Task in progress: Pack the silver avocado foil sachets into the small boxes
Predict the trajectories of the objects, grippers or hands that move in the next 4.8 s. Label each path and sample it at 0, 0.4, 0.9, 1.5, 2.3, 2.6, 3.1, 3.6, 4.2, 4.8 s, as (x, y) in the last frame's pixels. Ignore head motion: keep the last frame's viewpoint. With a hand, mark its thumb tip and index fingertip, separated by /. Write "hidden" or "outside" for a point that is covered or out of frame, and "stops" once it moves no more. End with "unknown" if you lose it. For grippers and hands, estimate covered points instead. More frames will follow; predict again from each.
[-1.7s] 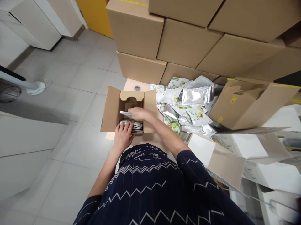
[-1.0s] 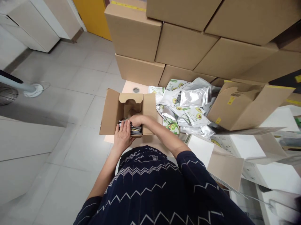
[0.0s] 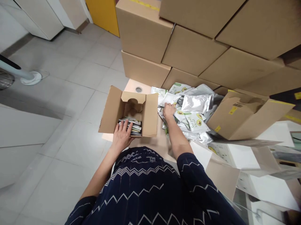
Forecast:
silver avocado foil sachet: (171, 99) (172, 98) (171, 99) (131, 115) (135, 120) hidden hidden hidden hidden hidden
silver avocado foil sachet: hidden hidden hidden hidden hidden hidden (162, 98) (162, 98) (143, 93) (131, 111)
left hand: (133, 136)/(132, 123) (133, 136)/(132, 123) (133, 136)/(132, 123) (134, 136)/(132, 123) (129, 123)/(129, 115) (129, 123)/(130, 117) (129, 123)/(130, 117) (130, 122)/(131, 118) (132, 122)/(131, 118) (133, 123)/(131, 118)
right hand: (167, 107)/(165, 105) (166, 106)/(166, 100) (167, 103)/(166, 97) (136, 111)/(133, 111) (132, 117)/(133, 118) (143, 96)/(141, 100) (158, 101)/(166, 95) (162, 98)/(163, 95) (149, 96)/(147, 90) (132, 108)/(127, 105)

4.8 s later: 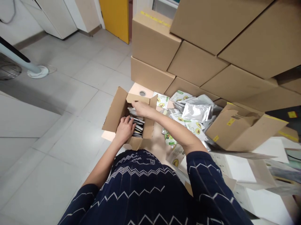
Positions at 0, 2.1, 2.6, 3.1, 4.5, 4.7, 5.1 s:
silver avocado foil sachet: (162, 101) (164, 94) (129, 106) (131, 111) hidden hidden hidden
left hand: (135, 124)/(134, 119) (134, 124)/(136, 119) (135, 124)/(136, 119) (135, 124)/(136, 120) (132, 114)/(136, 114) unknown
right hand: (136, 109)/(132, 106) (170, 95)/(168, 93) (142, 105)/(136, 103) (140, 113)/(137, 114) (144, 101)/(143, 99) (143, 100)/(143, 97) (176, 92)/(177, 88)

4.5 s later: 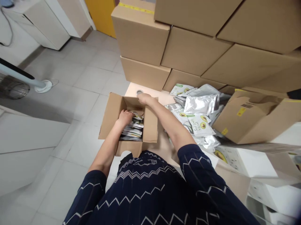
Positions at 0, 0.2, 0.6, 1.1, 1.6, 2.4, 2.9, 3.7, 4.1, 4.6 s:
silver avocado foil sachet: (200, 104) (200, 104) (200, 104) (202, 104) (177, 107) (133, 112) (137, 117) hidden hidden hidden
silver avocado foil sachet: hidden hidden hidden hidden hidden (181, 116) (181, 116) (181, 118) (176, 85) (127, 107)
right hand: (141, 102)/(139, 100) (139, 101)/(139, 98) (173, 87)/(174, 83) (186, 107)/(197, 100) unknown

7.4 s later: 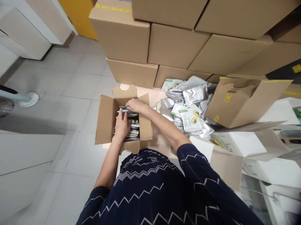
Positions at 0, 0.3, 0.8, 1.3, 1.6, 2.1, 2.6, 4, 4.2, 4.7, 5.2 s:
silver avocado foil sachet: (164, 108) (164, 108) (164, 108) (168, 93) (134, 93) (125, 105) (126, 105) hidden hidden hidden hidden
right hand: (128, 106)/(128, 108) (159, 98)/(157, 97) (162, 116)/(164, 109) (174, 94)/(171, 94) (146, 94)/(143, 92) (132, 101)/(130, 102) (130, 104)/(130, 105) (168, 112)/(167, 110) (160, 113)/(164, 108) (163, 112)/(164, 108) unknown

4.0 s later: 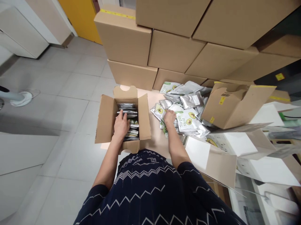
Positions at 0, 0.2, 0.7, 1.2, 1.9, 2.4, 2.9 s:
silver avocado foil sachet: (158, 111) (158, 111) (158, 111) (156, 113) (155, 115) (162, 106) (123, 94)
right hand: (166, 113)/(165, 111) (158, 114)/(163, 109) (162, 113)/(163, 110) unknown

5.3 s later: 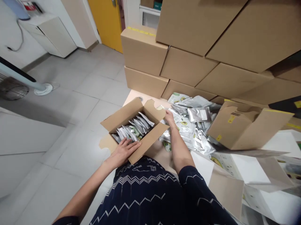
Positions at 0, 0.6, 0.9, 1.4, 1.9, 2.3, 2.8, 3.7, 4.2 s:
small brown cardboard box: (134, 130) (134, 133) (134, 131) (133, 127) (134, 124) (137, 105) (143, 96) (146, 91) (146, 91)
left hand: (128, 154)/(141, 144) (119, 162)/(113, 149) (133, 153)/(134, 147) (122, 135)/(103, 125) (130, 141)/(127, 127) (128, 115)/(127, 100) (133, 102)/(136, 89) (167, 128)/(169, 125) (224, 183)/(226, 180)
right hand: (158, 113)/(159, 113) (151, 120)/(147, 114) (151, 120)/(149, 117) (153, 121)/(153, 111) (151, 118)/(151, 113) (153, 105)/(154, 103) (159, 100)/(159, 99) (252, 191)/(261, 189) (252, 183)/(242, 167)

